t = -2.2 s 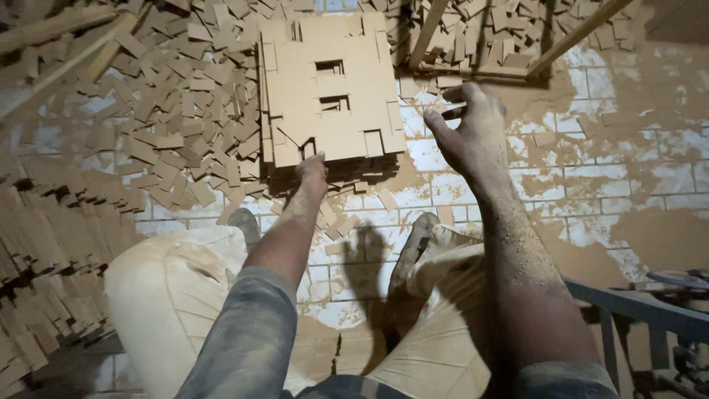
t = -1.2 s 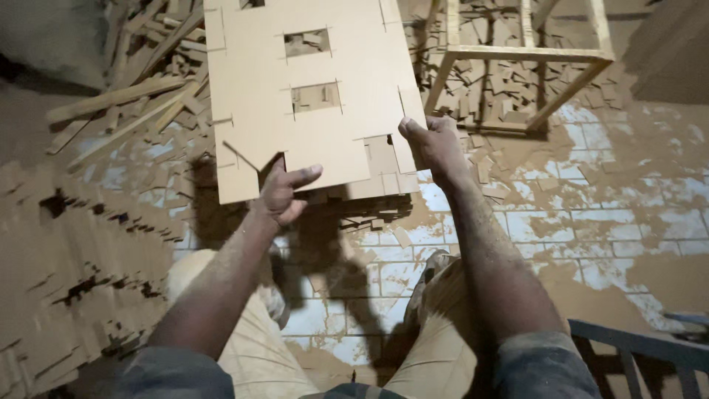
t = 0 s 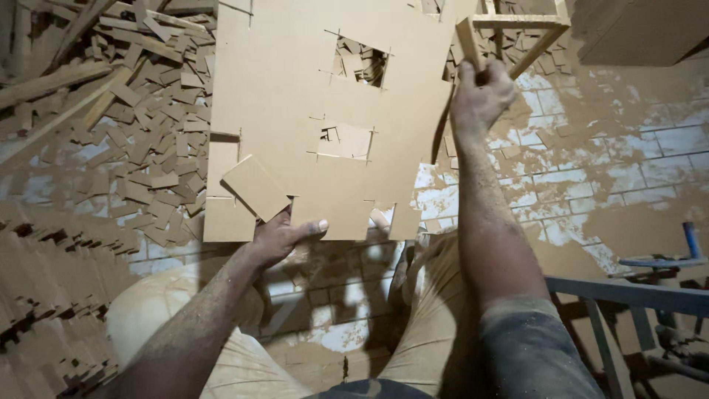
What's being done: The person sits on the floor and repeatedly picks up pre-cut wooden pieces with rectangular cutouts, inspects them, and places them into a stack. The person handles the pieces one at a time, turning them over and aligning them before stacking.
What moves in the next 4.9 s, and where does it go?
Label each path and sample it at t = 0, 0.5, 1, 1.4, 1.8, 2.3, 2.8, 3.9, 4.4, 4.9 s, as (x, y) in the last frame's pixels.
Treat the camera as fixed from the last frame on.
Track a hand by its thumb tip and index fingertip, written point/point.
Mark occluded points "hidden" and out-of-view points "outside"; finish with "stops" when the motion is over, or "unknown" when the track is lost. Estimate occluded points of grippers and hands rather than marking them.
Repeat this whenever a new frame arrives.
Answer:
notched wooden panel with cutouts: (338, 105) (343, 119) (357, 172) (364, 157) (349, 128) (309, 114) outside outside outside outside
left hand: (323, 224)/(323, 209) (335, 225)/(320, 211) (340, 240)/(338, 221) (355, 245)/(357, 230) (346, 240)/(336, 215) (326, 203)/(321, 179) (12, 322)/outside outside outside (205, 241)/(190, 220)
right hand: (467, 59)/(473, 72) (398, 68)/(432, 31) (397, 79)/(388, 103) (434, 46)/(419, 48) (298, 167)/(316, 185) (421, 65)/(426, 71) (411, 70)/(406, 66) (379, 109)/(381, 108) (385, 114)/(390, 111) (361, 134)/(370, 126)

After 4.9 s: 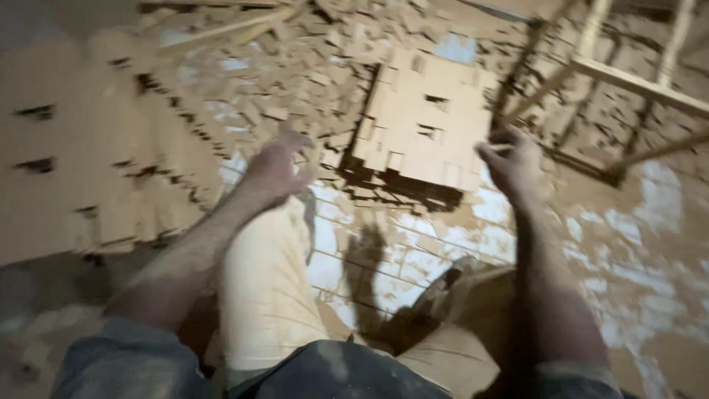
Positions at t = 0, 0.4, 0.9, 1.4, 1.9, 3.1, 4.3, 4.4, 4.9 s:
notched wooden panel with cutouts: (430, 116) (430, 116) (444, 112) (453, 83) (442, 44) outside hidden hidden hidden
left hand: (308, 174)/(303, 152) (425, 196)/(413, 200) (430, 147)/(423, 156) (435, 118)/(434, 107) (399, 137)/(398, 122) outside (419, 194)/(401, 175) (416, 180)/(385, 163) (411, 159)/(385, 166)
right hand: (482, 146)/(493, 142) (487, 145)/(501, 139) (519, 157)/(532, 155) (474, 149)/(474, 140) (498, 121)/(482, 134) (517, 123)/(529, 129) (509, 148)/(524, 145) (514, 149)/(530, 146) (529, 164)/(541, 160)

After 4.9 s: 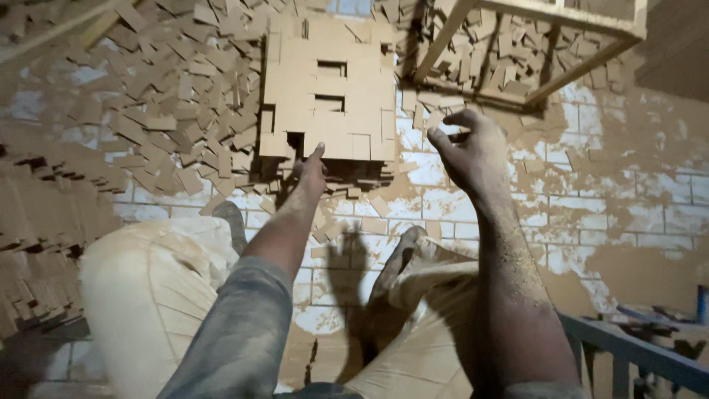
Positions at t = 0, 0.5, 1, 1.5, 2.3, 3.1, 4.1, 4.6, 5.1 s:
notched wooden panel with cutouts: (330, 89) (328, 83) (332, 88) (331, 77) outside outside (386, 137) (199, 3) outside
left hand: (323, 140)/(298, 154) (314, 150)/(309, 141) (325, 150)/(317, 153) (321, 123)/(321, 131) (286, 121)/(288, 100) (276, 141)/(280, 110) (333, 222)/(334, 185) (160, 188)/(173, 173) outside
right hand: (432, 130)/(447, 121) (422, 125)/(441, 114) (420, 126)/(437, 115) (420, 126)/(439, 114) (397, 81)/(401, 114) (459, 68)/(451, 62) (541, 58)/(508, 56) (497, 52)/(518, 40) (433, 71)/(447, 73)

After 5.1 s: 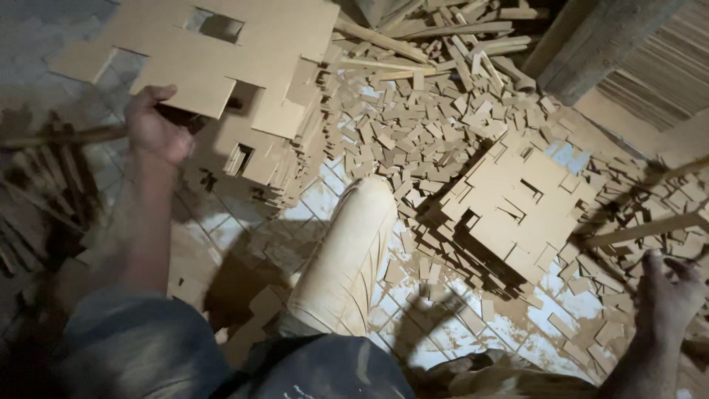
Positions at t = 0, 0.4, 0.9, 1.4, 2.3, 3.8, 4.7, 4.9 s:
notched wooden panel with cutouts: (216, 44) (252, 101) (252, 101) (252, 101) (252, 101) (252, 101) (252, 101) hidden
notched wooden panel with cutouts: (521, 202) (521, 202) (521, 202) (542, 211) (585, 166) (620, 243) (405, 70) (268, 51)
left hand: (170, 86)/(186, 70) (245, 152)/(231, 140) (470, 275)/(466, 267) (502, 243)/(496, 244) (527, 207)/(530, 196) (505, 256)/(516, 242) (345, 130)/(348, 114) (226, 106)/(230, 81)
right hand: (651, 253)/(659, 262) (635, 266)/(655, 270) (604, 264)/(625, 263) (625, 279)/(648, 282) (558, 247)/(559, 240) outside (671, 255)/(661, 275) (668, 256)/(682, 271)

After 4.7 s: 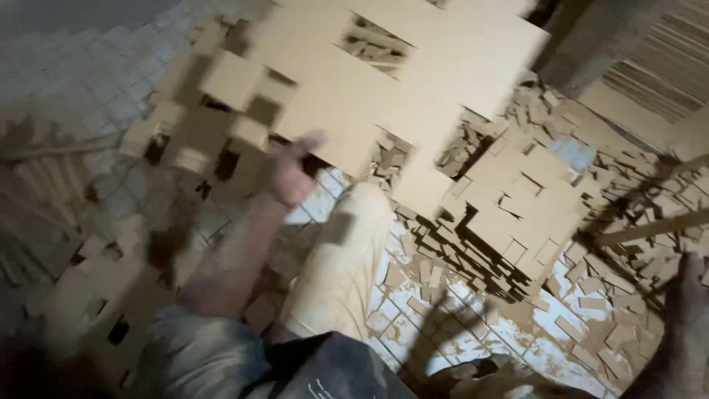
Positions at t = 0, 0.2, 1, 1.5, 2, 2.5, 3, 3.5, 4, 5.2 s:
notched wooden panel with cutouts: (377, 67) (225, 52) (234, 91) (265, 110) stops
notched wooden panel with cutouts: (521, 199) (521, 199) (521, 199) (521, 199) (521, 199) (525, 204) (541, 195) (606, 161) (562, 152) (561, 248)
left hand: (320, 133)/(324, 116) (189, 112)/(195, 85) (309, 124)/(253, 84) (319, 121)/(280, 83) (488, 266)/(475, 247) (491, 244)/(473, 244) (535, 216)/(528, 218) (556, 208)/(560, 199) (519, 213)/(523, 191) (492, 280)/(506, 256)
right hand: (683, 257)/(673, 278) (679, 258)/(695, 274) (646, 268)/(676, 275) (649, 280)/(674, 288) (622, 265)/(650, 265) (649, 290)/(679, 292) (644, 286)/(671, 289) (650, 256)/(635, 283) outside (626, 223)/(604, 229)

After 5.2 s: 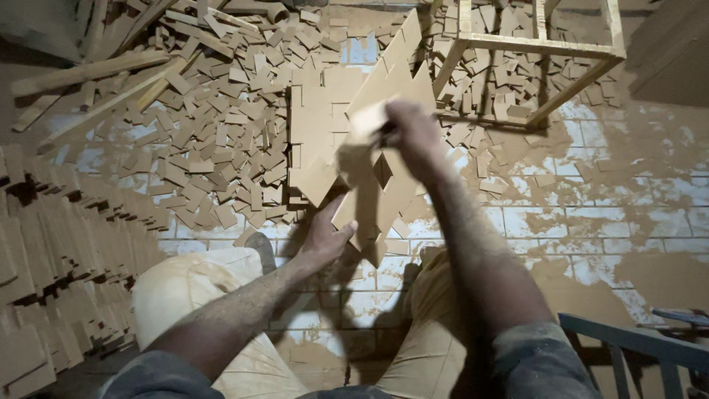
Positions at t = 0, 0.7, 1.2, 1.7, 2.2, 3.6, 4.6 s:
notched wooden panel with cutouts: (382, 150) (381, 148) (49, 153) outside outside hidden hidden
notched wooden panel with cutouts: (323, 122) (323, 122) (323, 122) (323, 122) (323, 122) (348, 114) (306, 87)
left hand: (351, 224)/(348, 193) (353, 221)/(348, 191) (31, 279)/(29, 252) outside (272, 200)/(258, 184) (347, 144)/(335, 128) (302, 176)/(282, 132)
right hand: (389, 106)/(381, 121) (507, 54)/(493, 50) unknown

